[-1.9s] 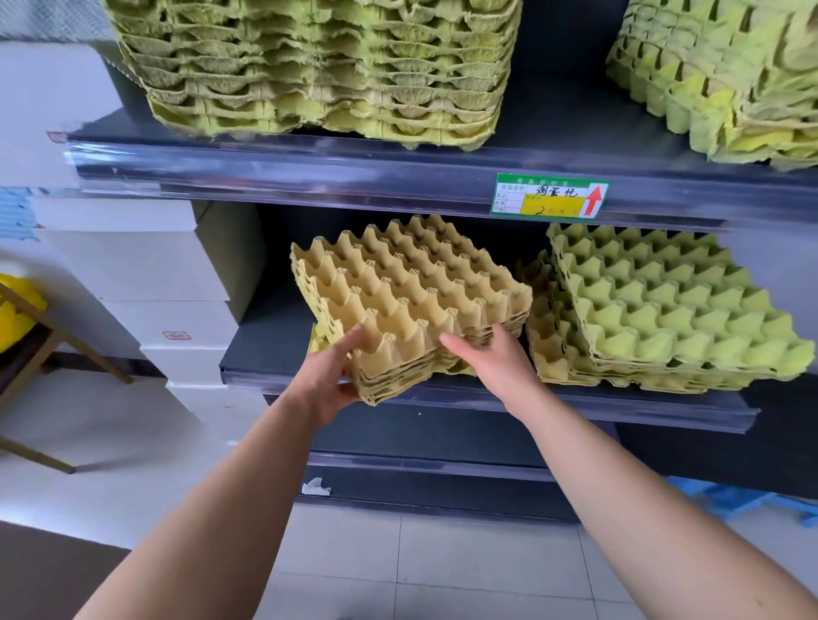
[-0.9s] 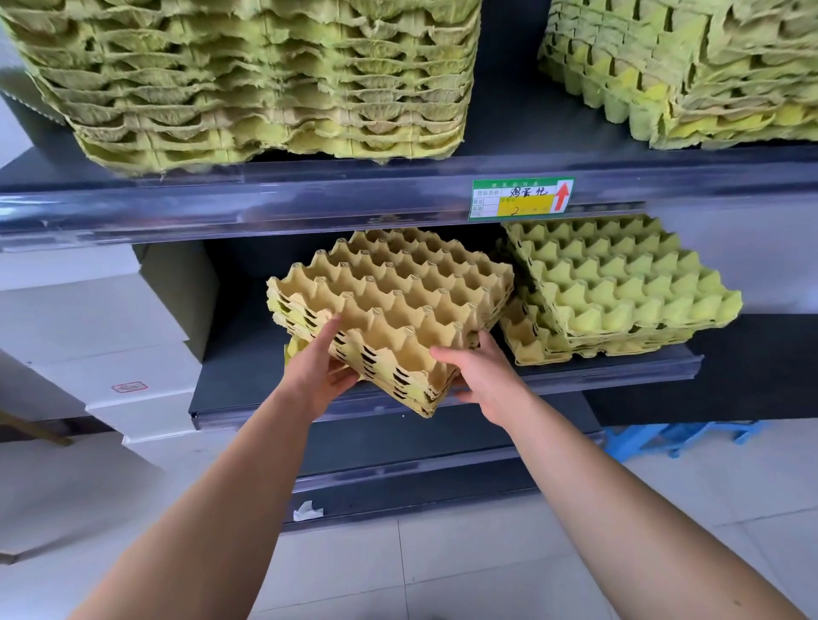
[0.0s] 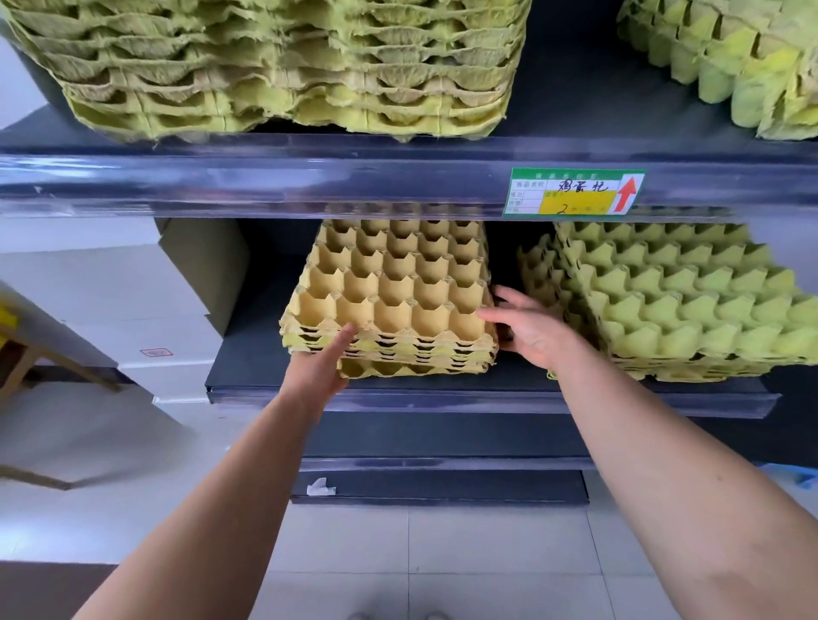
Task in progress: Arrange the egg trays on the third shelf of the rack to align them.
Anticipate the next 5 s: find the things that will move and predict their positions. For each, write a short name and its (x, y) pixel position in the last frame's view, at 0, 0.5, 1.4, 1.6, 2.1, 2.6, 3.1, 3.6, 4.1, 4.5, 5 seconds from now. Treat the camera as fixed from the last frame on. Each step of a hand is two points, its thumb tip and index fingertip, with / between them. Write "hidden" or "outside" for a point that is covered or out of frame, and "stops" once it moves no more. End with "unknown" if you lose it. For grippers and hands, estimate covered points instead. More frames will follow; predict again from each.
stack of tan egg trays: (394, 288) (390, 279) (379, 286) (380, 285) (378, 285) (370, 285) (368, 285) (360, 286) stops
left hand: (354, 330)/(332, 342) (326, 303)/(285, 321) (322, 326)/(291, 357) (324, 327)/(289, 352) (329, 332)/(289, 351) (312, 329)/(271, 321) (309, 326)/(271, 323) (440, 337)/(425, 314) (660, 355)/(638, 303) (646, 361)/(638, 321) (662, 349)/(650, 311)
right hand: (469, 319)/(481, 291) (479, 304)/(482, 297) (464, 307)/(473, 302) (463, 311)/(475, 304) (447, 337)/(470, 318) (433, 337)/(456, 320) (440, 338)/(459, 328) (555, 353)/(550, 340) (772, 361)/(774, 321) (771, 359)/(761, 323) (796, 345)/(788, 310)

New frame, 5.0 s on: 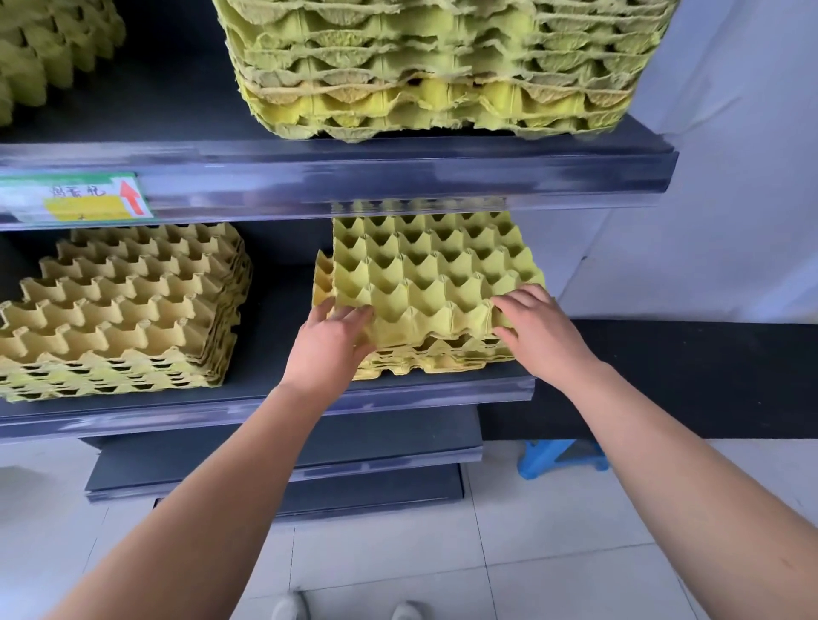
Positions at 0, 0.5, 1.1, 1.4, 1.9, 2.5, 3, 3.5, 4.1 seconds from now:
green egg tray: (432, 272) (438, 269) (429, 276) (430, 273) (417, 292) (404, 296) (418, 280) (427, 275) (436, 282)
left hand: (372, 343)/(367, 307) (380, 334)/(375, 296) (388, 342)/(383, 298) (367, 324)/(373, 287) (417, 347)/(383, 299) (400, 339)/(362, 335) (370, 304)/(355, 298) (373, 311)/(355, 292) (376, 321)/(346, 318)
right hand: (497, 329)/(494, 296) (504, 328)/(496, 291) (491, 352)/(489, 313) (492, 348)/(492, 315) (502, 354)/(491, 324) (485, 360)/(477, 317) (510, 327)/(505, 309) (492, 332)/(490, 330) (500, 349)/(509, 310)

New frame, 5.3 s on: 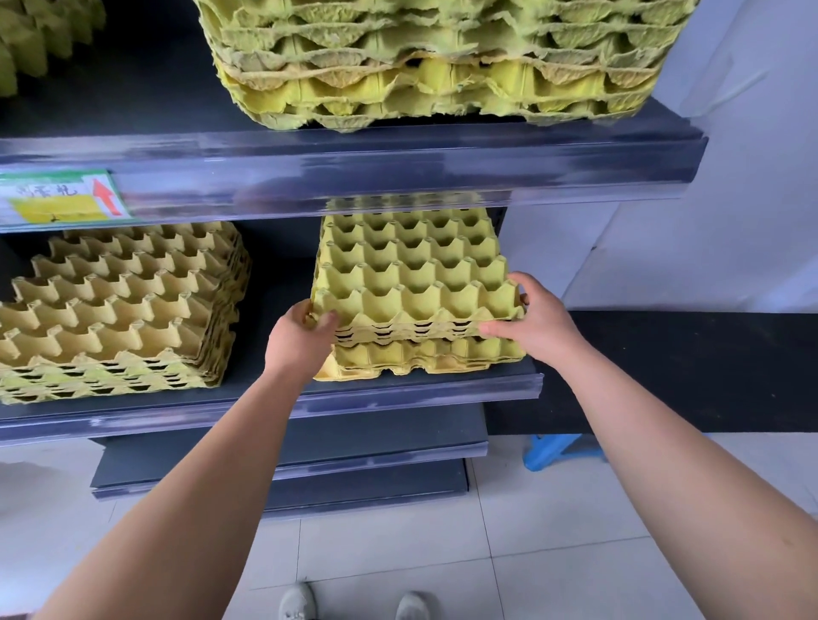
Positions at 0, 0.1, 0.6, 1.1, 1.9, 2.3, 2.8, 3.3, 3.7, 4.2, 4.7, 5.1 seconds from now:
green egg tray: (413, 262) (414, 268) (425, 270) (441, 285) (422, 285) (430, 268) (427, 277) (426, 277) (428, 276) (400, 268) (396, 279) (409, 280)
stack of green egg trays: (413, 276) (414, 281) (425, 285) (439, 300) (422, 300) (430, 285) (427, 291) (426, 290) (428, 291) (401, 283) (396, 292) (409, 294)
left hand: (333, 311)/(326, 310) (337, 315)/(324, 310) (332, 312)/(333, 291) (389, 292)/(359, 312) (361, 306)/(355, 285) (368, 284)/(359, 276) (355, 324)/(352, 292) (352, 316)/(330, 310) (347, 316)/(347, 320) (308, 317)/(318, 313) (314, 322)/(311, 319) (330, 323)/(322, 319)
right hand: (477, 326)/(507, 273) (476, 333)/(504, 280) (516, 281)/(525, 272) (514, 328)/(529, 310) (512, 345)/(517, 288) (488, 328)/(505, 286) (464, 348)/(481, 313) (484, 342)/(521, 291) (487, 337)/(530, 293) (460, 331)/(507, 283) (456, 340)/(501, 297) (466, 345)/(511, 300)

